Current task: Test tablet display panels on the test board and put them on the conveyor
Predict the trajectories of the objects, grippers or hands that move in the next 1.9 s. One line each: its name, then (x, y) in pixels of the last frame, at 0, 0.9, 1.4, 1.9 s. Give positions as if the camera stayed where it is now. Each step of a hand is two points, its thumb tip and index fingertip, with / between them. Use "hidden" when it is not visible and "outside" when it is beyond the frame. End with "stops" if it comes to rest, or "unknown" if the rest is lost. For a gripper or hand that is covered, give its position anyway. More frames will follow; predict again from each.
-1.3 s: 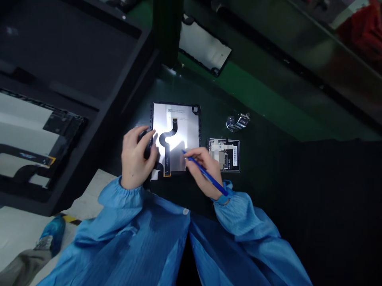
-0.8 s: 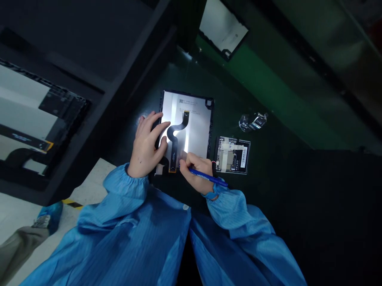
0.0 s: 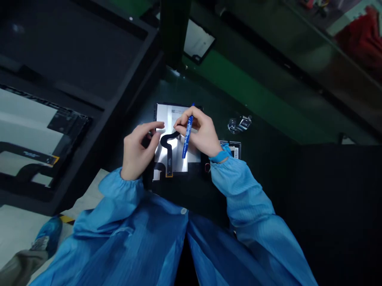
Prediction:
tablet display panel with flex cable: (177, 139) (179, 136) (180, 135) (188, 140)
blue marker pen: (188, 133) (230, 160) (228, 159) (225, 159)
left hand: (161, 133)/(165, 124) (206, 157)/(206, 155) (207, 157)/(206, 154) (186, 156)/(184, 134)
right hand: (175, 126)/(183, 125) (219, 151)/(223, 150) (219, 151)/(222, 151) (207, 159)/(213, 144)

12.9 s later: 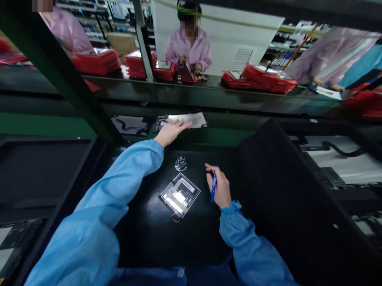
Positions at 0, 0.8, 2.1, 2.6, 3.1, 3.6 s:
tablet display panel with flex cable: (181, 122) (199, 125) stops
tablet display panel with flex cable: (15, 246) (15, 246) (15, 246) (15, 246) outside outside
blue marker pen: (214, 185) (189, 202) (189, 205) (189, 199) stops
test circuit board: (180, 195) (176, 191) (176, 188) (149, 193) stops
left hand: (178, 129)/(188, 125) (78, 186)/(98, 173) (138, 154)/(145, 137) outside outside/(0, 217) outside
right hand: (209, 174)/(207, 172) (181, 210)/(177, 187) (182, 206)/(177, 192) (181, 204)/(179, 186) stops

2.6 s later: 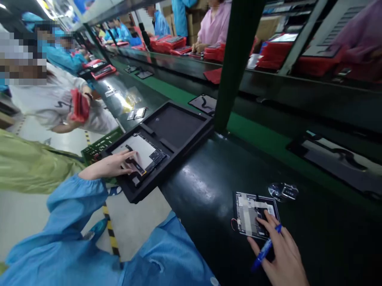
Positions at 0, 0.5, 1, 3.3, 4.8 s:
tablet display panel with flex cable: (138, 157) (140, 158) (136, 159) (219, 177) (219, 177)
blue marker pen: (266, 248) (268, 248) (268, 247) (258, 240) (262, 218)
left hand: (134, 167)/(137, 153) (147, 147)/(153, 144) (134, 127)/(130, 139) (201, 191)/(208, 176) (224, 202)/(230, 195)
right hand: (252, 241)/(259, 219) (252, 239)/(259, 219) (252, 238)/(259, 219) (230, 199)/(230, 204) (227, 194)/(244, 199)

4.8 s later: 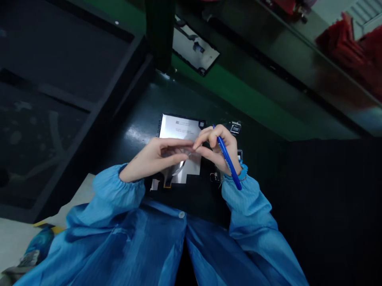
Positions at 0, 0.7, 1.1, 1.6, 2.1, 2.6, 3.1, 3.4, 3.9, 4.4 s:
tablet display panel with flex cable: (181, 149) (178, 148) (179, 147) (179, 146) (178, 146) (177, 145) (179, 147) (181, 152) (189, 153) (213, 165)
blue marker pen: (228, 160) (226, 185) (225, 185) (225, 185) (225, 185) (225, 185) (221, 175) (212, 179) (258, 195) (276, 199)
test circuit board: (233, 164) (224, 172) (226, 172) (228, 172) (229, 172) (231, 172) (231, 173) (238, 170) (238, 170) hidden
left hand: (189, 157)/(192, 147) (206, 168)/(206, 164) (209, 170)/(205, 165) (208, 170)/(205, 166) (208, 171)/(205, 168) (207, 170)/(204, 167) (201, 170)/(202, 160) (150, 174)/(143, 148) (169, 144)/(180, 140) (174, 144)/(182, 141)
right hand: (191, 148)/(208, 147) (216, 172)/(219, 162) (216, 172)/(219, 163) (216, 172)/(219, 164) (216, 172)/(219, 164) (216, 172)/(219, 164) (212, 165)/(223, 152) (197, 188)/(208, 149) (235, 163)/(229, 146) (245, 161)/(243, 142)

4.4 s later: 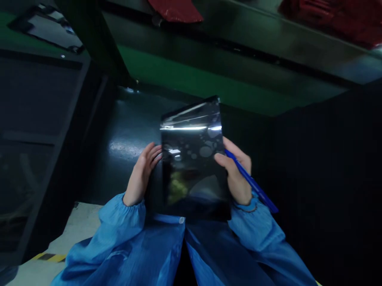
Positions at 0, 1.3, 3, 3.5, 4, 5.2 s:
tablet display panel with flex cable: (194, 161) (151, 161) hidden hidden (171, 168) (173, 167)
blue marker pen: (251, 181) (222, 170) (228, 155) (229, 226) (241, 203) (200, 122)
clear protective film: (194, 161) (151, 160) hidden (160, 178) (157, 173) (114, 121)
left hand: (143, 152)/(156, 146) (120, 155)/(130, 154) unknown
right hand: (214, 150)/(210, 131) (216, 158)/(212, 163) (208, 131)/(208, 123) (197, 190)/(202, 200) (179, 170)/(196, 181) (181, 110)/(178, 108)

